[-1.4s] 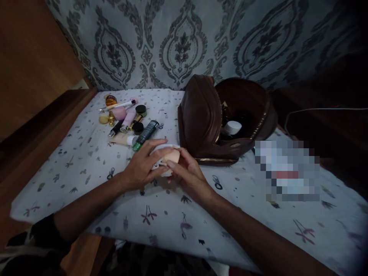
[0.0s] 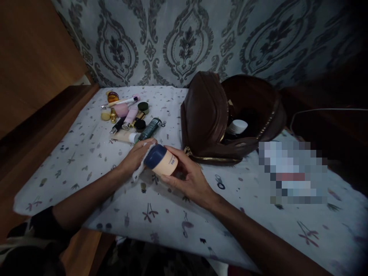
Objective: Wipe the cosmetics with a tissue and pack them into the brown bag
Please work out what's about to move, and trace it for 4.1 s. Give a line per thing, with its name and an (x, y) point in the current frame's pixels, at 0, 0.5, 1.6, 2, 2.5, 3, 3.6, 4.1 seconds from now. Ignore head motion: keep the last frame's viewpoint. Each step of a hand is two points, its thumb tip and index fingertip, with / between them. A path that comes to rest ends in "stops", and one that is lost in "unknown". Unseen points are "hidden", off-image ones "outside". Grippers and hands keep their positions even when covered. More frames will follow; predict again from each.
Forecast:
white tissue: (140, 169) (153, 160) (149, 152) (151, 164) (152, 167) (151, 148) (153, 166) (142, 180)
peach jar with blue lid: (161, 160) (162, 165) (162, 154) (163, 155) (165, 154) (165, 160) (167, 159) (159, 170)
left hand: (159, 139)/(152, 151) (165, 147)/(168, 148) (167, 153)/(162, 141) (154, 143)/(159, 144) (162, 148)/(164, 141) (157, 145)/(161, 147) (159, 150)/(167, 147) (158, 139)/(159, 147)
right hand: (160, 176)/(162, 147) (160, 178)/(159, 150) (160, 170)/(166, 146) (167, 159)/(163, 150) (167, 161)/(170, 153) (169, 159)/(164, 154) (160, 169)/(163, 154) (153, 187)/(158, 153)

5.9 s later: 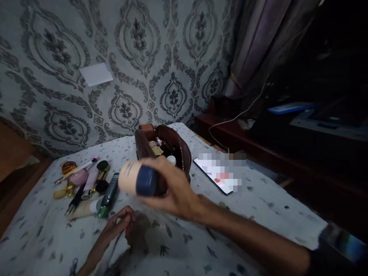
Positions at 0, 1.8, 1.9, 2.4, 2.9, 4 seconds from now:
white tissue: (117, 249) (122, 238) (124, 242) (116, 247) (72, 202) (60, 167)
peach jar with blue lid: (139, 179) (153, 138) stops
red jar with gold lid: (69, 168) (69, 168) (69, 168) (69, 168) (69, 168) (67, 159)
left hand: (130, 213)/(135, 218) (132, 213)/(136, 222) (133, 213)/(136, 221) (131, 218)/(134, 224) (79, 182)/(83, 185) (89, 153)/(85, 159)
right hand: (137, 200)/(136, 164) (151, 123)/(151, 128) (147, 123)/(147, 129) (116, 204)/(133, 213) (120, 211)/(133, 221) (122, 218)/(129, 223)

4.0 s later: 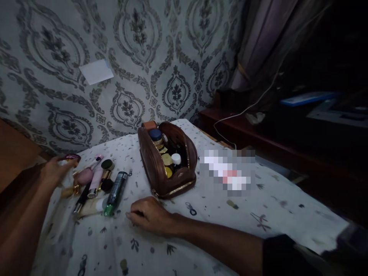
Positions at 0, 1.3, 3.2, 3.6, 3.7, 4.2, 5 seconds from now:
white tissue: (64, 167) (145, 222) hidden (132, 239) (131, 242) (135, 237) (131, 234)
red jar with gold lid: (71, 159) hidden (132, 220) (141, 217) (140, 220) (143, 220) (139, 219)
left hand: (92, 153)/(89, 159) (141, 223)/(148, 208) unknown

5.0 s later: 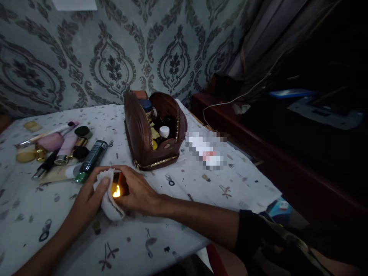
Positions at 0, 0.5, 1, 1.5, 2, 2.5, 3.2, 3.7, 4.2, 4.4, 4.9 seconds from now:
white tissue: (108, 198) (105, 200) (111, 196) (105, 201) (104, 202) (112, 198) (111, 199) (107, 203) (102, 207) (104, 207) (103, 204)
left hand: (110, 174)/(111, 170) (106, 170)/(111, 172) (112, 177)/(110, 168) (103, 169)/(108, 169) (105, 170)/(108, 169) (110, 178)/(110, 168) (107, 178)/(108, 167) unknown
right hand: (113, 198)/(110, 166) (112, 205)/(105, 168) (115, 200)/(108, 168) (107, 201)/(109, 173) (112, 207)/(103, 172) (113, 199)/(109, 168) (110, 200)/(112, 170) (105, 205)/(107, 174) (109, 205)/(103, 172) (107, 205)/(110, 175) (109, 200)/(105, 167)

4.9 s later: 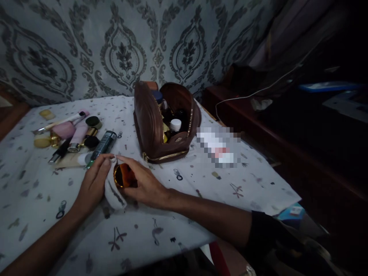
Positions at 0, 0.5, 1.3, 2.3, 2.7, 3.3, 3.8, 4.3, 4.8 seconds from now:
white tissue: (113, 192) (118, 188) (121, 198) (126, 190) (127, 192) (128, 191) (122, 187) (66, 139) (64, 141)
red jar with gold lid: (124, 176) (127, 167) (123, 172) (169, 85) (165, 93) (160, 102) stops
left hand: (110, 157)/(116, 159) (112, 160)/(119, 157) (130, 181)/(119, 161) (123, 178)/(125, 168) (124, 181)/(128, 170) (126, 181)/(129, 172) (118, 171)/(120, 174) (53, 129)/(55, 130) (72, 123)/(58, 130)
right hand: (119, 189)/(115, 157) (123, 183)/(122, 156) (118, 172)/(122, 170) (163, 98)/(167, 83) (160, 109)/(159, 103) (159, 98)/(159, 92) (120, 177)/(144, 181) (106, 174)/(122, 187) (108, 181)/(123, 191)

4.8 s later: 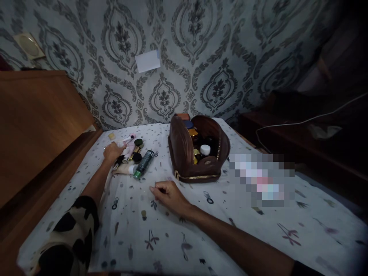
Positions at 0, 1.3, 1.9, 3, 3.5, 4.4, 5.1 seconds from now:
white tissue: (119, 155) (159, 186) (158, 184) (154, 174) (156, 184) (159, 181) (147, 178)
round pink container: hidden (163, 194) (166, 187) (163, 180) (159, 179) (163, 176) (159, 180)
left hand: (126, 143)/(117, 147) (156, 177)/(160, 178) (157, 180)/(159, 170) (156, 176)/(159, 168) (153, 180)/(159, 168) (154, 182)/(161, 168) (149, 169)/(158, 174)
right hand: (149, 188)/(158, 200) (151, 198)/(153, 180) (154, 192)/(158, 178) (153, 187)/(161, 172) (150, 194)/(156, 179) (154, 187)/(156, 174) (152, 192)/(157, 171)

